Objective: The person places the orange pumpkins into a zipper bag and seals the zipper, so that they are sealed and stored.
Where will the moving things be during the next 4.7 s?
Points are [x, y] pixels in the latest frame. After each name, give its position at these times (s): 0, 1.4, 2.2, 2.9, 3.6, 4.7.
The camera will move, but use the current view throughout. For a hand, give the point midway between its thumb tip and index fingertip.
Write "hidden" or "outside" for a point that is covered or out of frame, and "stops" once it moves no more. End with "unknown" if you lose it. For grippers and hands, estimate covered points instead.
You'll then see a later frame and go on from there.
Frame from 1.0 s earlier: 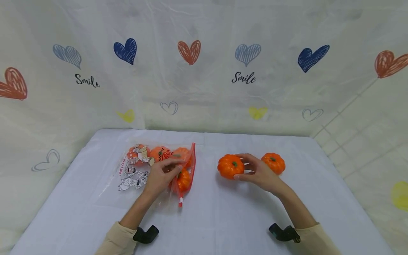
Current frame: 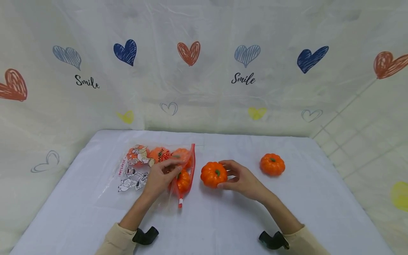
small orange pumpkin: [214, 175] [199, 183] [195, 182] [191, 180] [189, 180] [185, 180]
right hand: [224, 175] [208, 182] [203, 179] [199, 179] [198, 179] [197, 177]

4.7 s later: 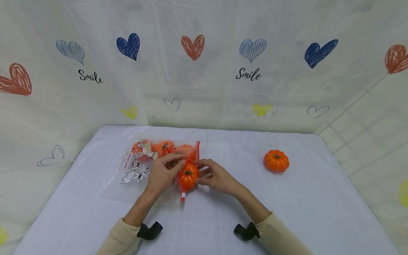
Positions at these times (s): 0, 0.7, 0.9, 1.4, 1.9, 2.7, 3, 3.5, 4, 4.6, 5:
small orange pumpkin: [188, 176] [185, 177] [184, 177] [180, 176] stops
right hand: [200, 173] [195, 174] [195, 174] [194, 175] [199, 173] [220, 163] [229, 159] [243, 154] [254, 152] [266, 150] [274, 148]

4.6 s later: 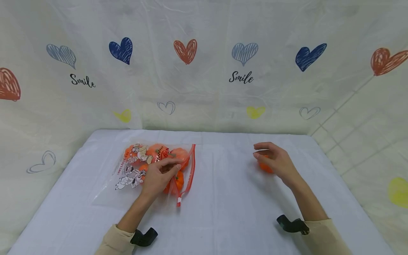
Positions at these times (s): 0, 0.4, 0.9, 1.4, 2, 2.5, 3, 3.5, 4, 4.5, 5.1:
small orange pumpkin: [268, 164] [268, 164] [268, 164] [268, 164] [268, 164] [268, 163] [265, 164] [261, 164] [257, 164] [252, 162] [245, 163]
right hand: [260, 151] [268, 149] [276, 149] [285, 149] [284, 153] [279, 159] [275, 161] [271, 163] [267, 161] [263, 160] [257, 162]

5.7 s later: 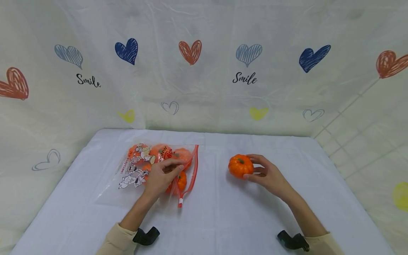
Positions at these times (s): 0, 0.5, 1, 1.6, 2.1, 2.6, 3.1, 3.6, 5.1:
small orange pumpkin: [241, 166] [233, 170] [225, 175] [217, 179] [212, 180] [208, 182] [205, 183] [202, 184] [198, 182]
right hand: [251, 167] [244, 170] [235, 176] [227, 179] [221, 180] [217, 182] [213, 182] [210, 183] [206, 180]

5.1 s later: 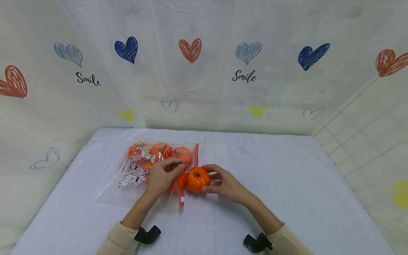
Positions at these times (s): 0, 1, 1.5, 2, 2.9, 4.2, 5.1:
small orange pumpkin: [198, 180] [193, 177] [198, 179] [193, 176] [190, 178] [186, 179] [181, 180]
right hand: [206, 179] [203, 175] [207, 177] [203, 175] [198, 178] [196, 180] [191, 179]

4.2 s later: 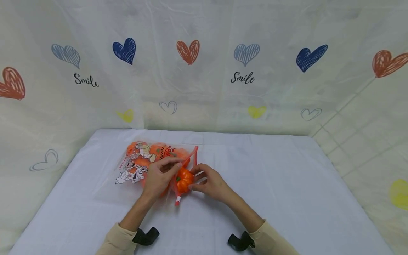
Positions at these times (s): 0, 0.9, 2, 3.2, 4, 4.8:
small orange pumpkin: [184, 181] [179, 181] [174, 180] [172, 182] stops
left hand: [187, 163] [187, 162] [186, 161] [187, 161] [181, 173] [181, 179]
right hand: [194, 181] [189, 180] [186, 182] [198, 182] [188, 200] [183, 202]

